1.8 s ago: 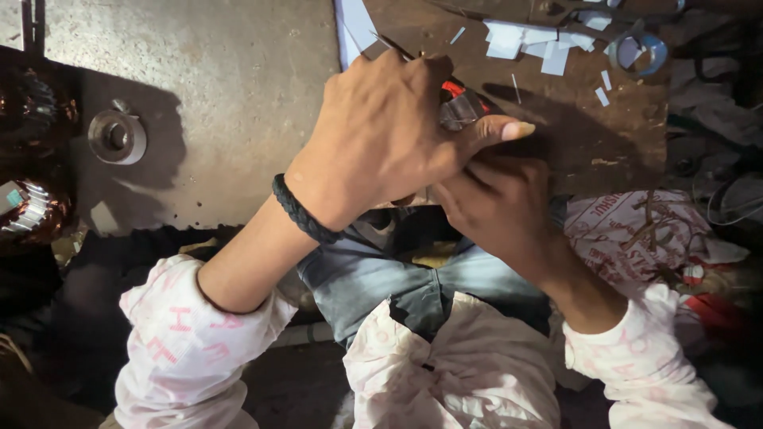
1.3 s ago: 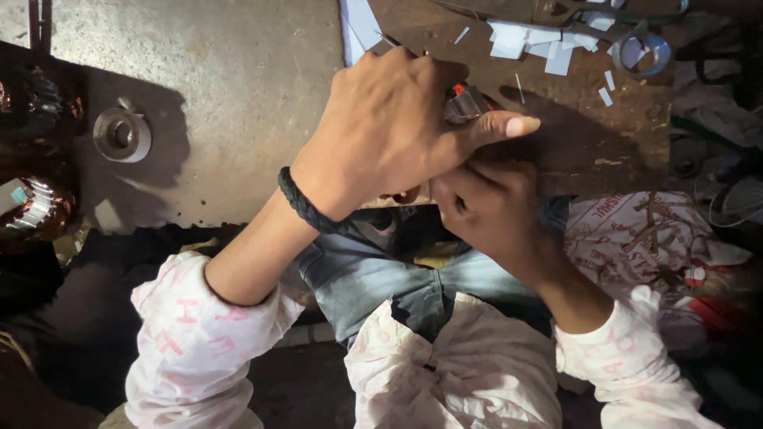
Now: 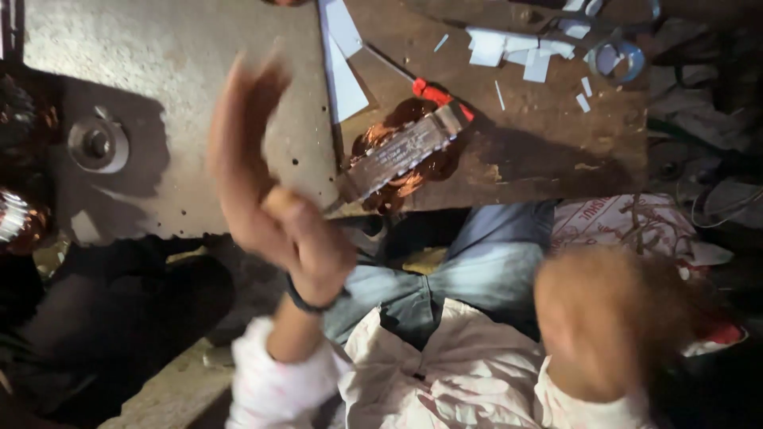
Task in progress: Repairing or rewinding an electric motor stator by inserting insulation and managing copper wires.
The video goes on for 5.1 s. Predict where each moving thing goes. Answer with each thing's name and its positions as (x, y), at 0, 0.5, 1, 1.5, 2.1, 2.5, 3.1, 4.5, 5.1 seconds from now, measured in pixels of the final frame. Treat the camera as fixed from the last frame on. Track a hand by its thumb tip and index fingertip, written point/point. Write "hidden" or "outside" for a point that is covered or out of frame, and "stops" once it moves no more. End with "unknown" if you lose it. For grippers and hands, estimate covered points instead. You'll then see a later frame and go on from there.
motor stator with copper windings: (402, 155) (403, 172) (420, 173) (418, 179) (416, 189) (412, 188) (409, 185) (426, 173) (414, 182)
left hand: (277, 204)/(228, 90) (485, 231)/(347, 137) (416, 258)/(424, 100) (372, 222)/(377, 189) (379, 234)/(386, 181) (393, 233)/(384, 184) (373, 232)/(369, 205) (376, 179)/(389, 144) (386, 165)/(391, 159)
right hand: (607, 307)/(590, 326) (457, 258)/(481, 202) (479, 123)/(481, 87) (463, 199)/(459, 192) (467, 209)/(465, 208) (461, 212)/(459, 201) (472, 204)/(448, 184) (459, 187)/(469, 163) (459, 186)/(452, 175)

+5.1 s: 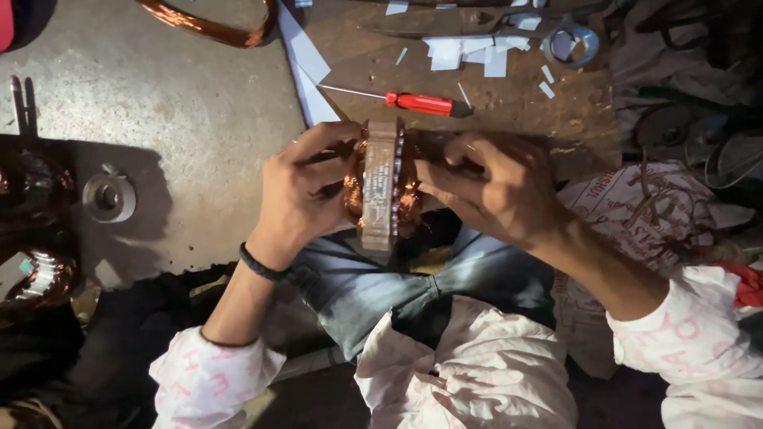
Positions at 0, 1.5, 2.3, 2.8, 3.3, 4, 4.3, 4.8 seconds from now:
left hand: (358, 174)/(362, 166) (372, 184)/(398, 164) (382, 200)/(404, 163) (363, 197)/(402, 151) (372, 178)/(370, 170) (385, 187)/(387, 152) (380, 189)/(379, 159) (366, 193)/(366, 163)
right hand: (437, 184)/(427, 174) (445, 209)/(426, 188) (442, 206)/(431, 186) (441, 211)/(429, 189) (433, 202)/(423, 174) (418, 193)/(423, 172) (425, 188)/(449, 169) (420, 199)/(430, 187)

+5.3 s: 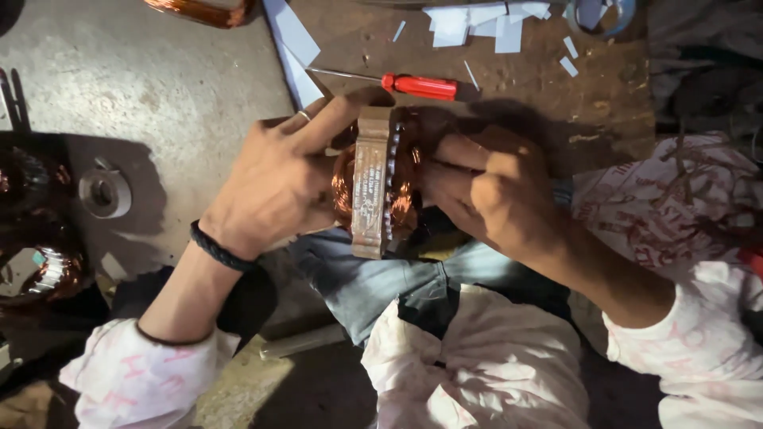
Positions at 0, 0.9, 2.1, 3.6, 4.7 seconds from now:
left hand: (334, 202)/(337, 171) (327, 196)/(343, 163) (369, 200)/(396, 161) (378, 176)/(371, 149) (344, 208)/(344, 171)
right hand: (430, 182)/(426, 179) (476, 189)/(498, 175) (450, 209)/(435, 180) (419, 175)/(444, 154) (440, 201)/(434, 179)

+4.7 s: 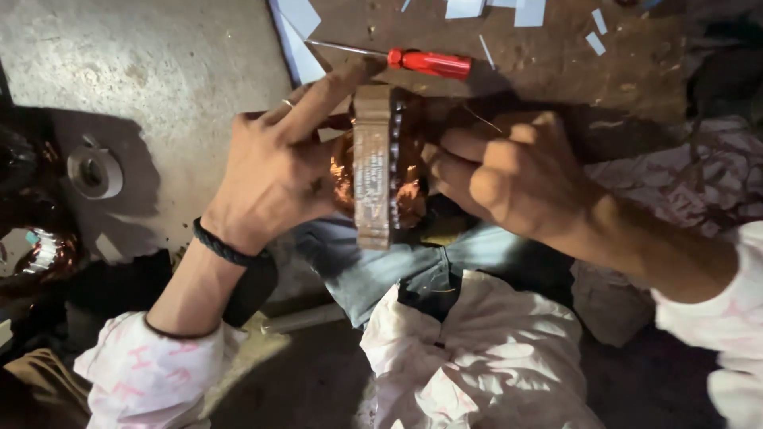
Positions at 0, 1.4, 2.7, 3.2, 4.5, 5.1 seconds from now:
motor stator with copper windings: (377, 167) (384, 143) (368, 149) (381, 148) (383, 153) (395, 155)
red-handled screwdriver: (395, 57) (487, 176) (453, 186) (466, 188) (495, 94) (435, 7)
left hand: (342, 189)/(343, 151) (357, 148)/(377, 116) (370, 169)/(376, 122) (365, 160)/(384, 114) (369, 154)/(377, 105) (335, 150)/(362, 143)
right hand: (440, 185)/(435, 162) (492, 199)/(487, 173) (465, 193)/(427, 180) (479, 211)/(454, 177) (512, 118)/(511, 96) (434, 159)/(441, 70)

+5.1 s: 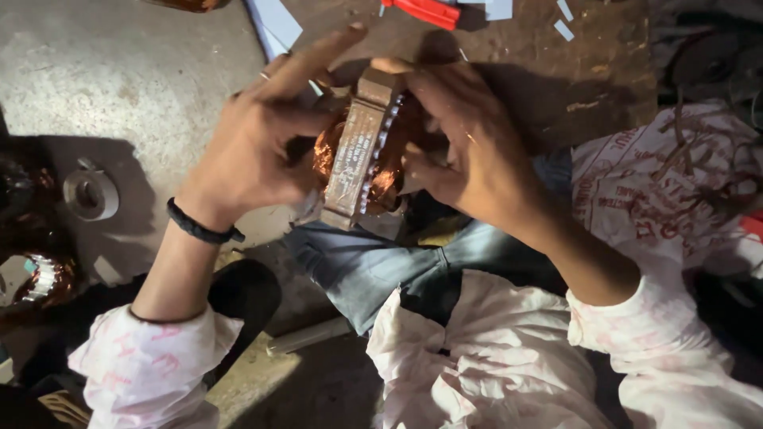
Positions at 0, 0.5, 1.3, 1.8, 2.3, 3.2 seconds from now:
motor stator with copper windings: (362, 150) (357, 158) (347, 152) (349, 158) (340, 159) (342, 175)
left hand: (306, 149)/(331, 141) (321, 147)/(311, 150) (322, 143)/(326, 121) (327, 146)/(329, 120) (334, 149)/(334, 124) (343, 159)/(331, 145)
right hand: (402, 152)/(393, 62) (394, 170)/(399, 76) (387, 173)/(376, 132) (387, 175)/(388, 138) (385, 180)/(387, 142) (391, 169)/(407, 156)

